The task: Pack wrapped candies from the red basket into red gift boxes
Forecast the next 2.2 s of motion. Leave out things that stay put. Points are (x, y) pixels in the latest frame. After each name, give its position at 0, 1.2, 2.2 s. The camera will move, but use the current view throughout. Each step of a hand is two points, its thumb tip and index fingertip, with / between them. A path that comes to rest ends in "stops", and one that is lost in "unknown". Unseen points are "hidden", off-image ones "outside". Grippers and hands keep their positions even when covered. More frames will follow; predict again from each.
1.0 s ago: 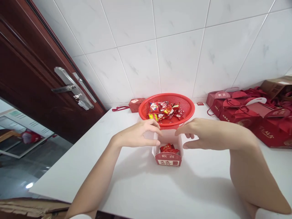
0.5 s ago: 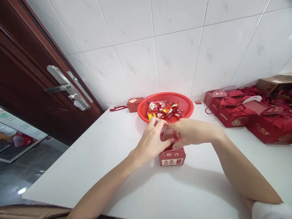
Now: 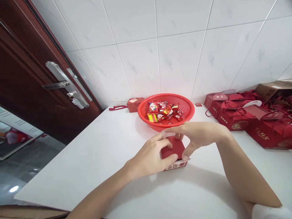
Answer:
left hand: (176, 154)/(175, 150) (177, 145)/(173, 142) (185, 157)/(189, 157)
right hand: (181, 159)/(166, 141) (177, 156)/(180, 148) unknown

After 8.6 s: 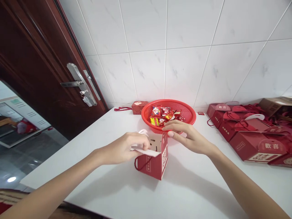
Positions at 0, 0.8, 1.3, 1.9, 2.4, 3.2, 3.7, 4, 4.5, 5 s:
red gift box with cord handles: (152, 158) (166, 152) (162, 155) (162, 151) stops
left hand: (146, 150)/(143, 155) (153, 156)/(148, 158) (152, 159)/(156, 141) (156, 145)/(156, 136) (170, 112)/(169, 114) (171, 116)/(166, 114) (172, 115)/(171, 117) (166, 126)/(170, 120) (168, 116)/(171, 115) (173, 106)/(173, 103)
right hand: (168, 133)/(162, 136) (178, 158)/(180, 145) (176, 162)/(177, 148) (187, 144)/(183, 134) (178, 102)/(179, 104) (178, 107)/(178, 108) (176, 108)/(178, 108) (176, 109)/(177, 108) (176, 109)/(177, 109) (172, 107)/(174, 105)

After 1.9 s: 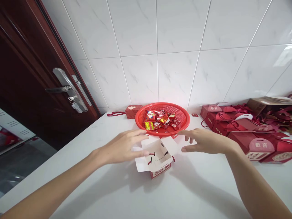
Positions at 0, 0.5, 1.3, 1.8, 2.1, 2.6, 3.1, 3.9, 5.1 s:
bunch of red wrapped candies: hidden hidden hidden hidden hidden (168, 115) (168, 110) (171, 108) (172, 106)
left hand: (149, 153)/(150, 142) (164, 115)/(164, 117) (166, 120)/(160, 118) (167, 119)/(165, 120) (161, 130)/(165, 124) (162, 120)/(166, 118) (167, 110)/(167, 107) (168, 103)/(168, 106) (170, 106)/(170, 105)
right hand: (182, 149)/(177, 138) (171, 106)/(173, 108) (172, 110)/(172, 111) (170, 112)/(172, 111) (170, 112)/(171, 111) (170, 113)/(171, 112) (166, 111)/(168, 109) (169, 109)/(169, 107) (171, 110)/(174, 106)

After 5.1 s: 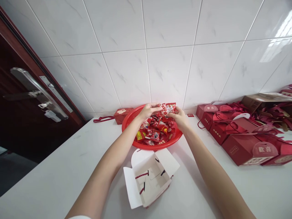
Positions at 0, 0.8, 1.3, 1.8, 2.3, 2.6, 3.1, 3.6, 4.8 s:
red gift box with cord handles: (151, 178) (151, 178) (151, 178) (151, 178) (151, 178) (151, 178) (151, 178) (153, 181) (165, 177)
bunch of red wrapped candies: (166, 109) (171, 108) (169, 109) (169, 109) (169, 110) (169, 109) (169, 110) (159, 141) (157, 179)
dark red wrapped candy: hidden hidden hidden hidden hidden (159, 119) (148, 139) (148, 192) hidden
left hand: (164, 110)/(164, 108) (157, 116)/(161, 118) (153, 136)/(157, 133) (157, 141)/(154, 136) (156, 134)/(164, 129) (163, 124)/(162, 122) (148, 145)/(151, 140) (131, 167)/(123, 173) (126, 176)/(123, 176)
right hand: (166, 114)/(169, 108) (167, 110)/(170, 108) (166, 112)/(169, 109) (165, 113)/(168, 109) (166, 113)/(168, 110) (166, 113)/(169, 108) (165, 119)/(166, 113) (154, 160)/(153, 145) (161, 181)/(159, 180)

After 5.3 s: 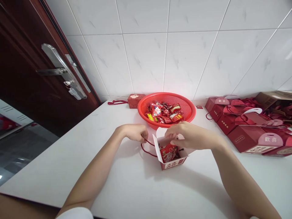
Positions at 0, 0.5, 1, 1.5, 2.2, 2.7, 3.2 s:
red gift box with cord handles: (171, 153) (169, 152) (167, 153) (167, 155) (173, 166) (166, 156) (166, 155)
left hand: (142, 143)/(144, 146) (135, 141)/(136, 143) (159, 147)/(151, 149) (160, 154)/(156, 144) (174, 171)/(166, 163) (162, 158)/(163, 146) (163, 156)/(162, 143)
right hand: (175, 140)/(170, 144) (177, 156)/(167, 154) (180, 149)/(187, 147) (166, 169)/(183, 161) (176, 163)/(185, 155) (179, 162)/(182, 154) (180, 139)/(187, 139)

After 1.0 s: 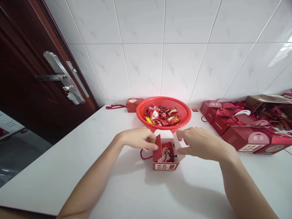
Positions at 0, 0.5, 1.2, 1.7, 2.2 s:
red gift box with cord handles: (166, 155) (166, 157) (171, 168) (165, 158) (165, 157)
left hand: (158, 148)/(150, 150) (159, 155)/(155, 145) (173, 171)/(165, 164) (161, 158)/(161, 148) (161, 156)/(161, 145)
right hand: (177, 149)/(184, 147) (165, 169)/(181, 161) (175, 163)/(183, 156) (177, 161)/(180, 154) (177, 139)/(184, 139)

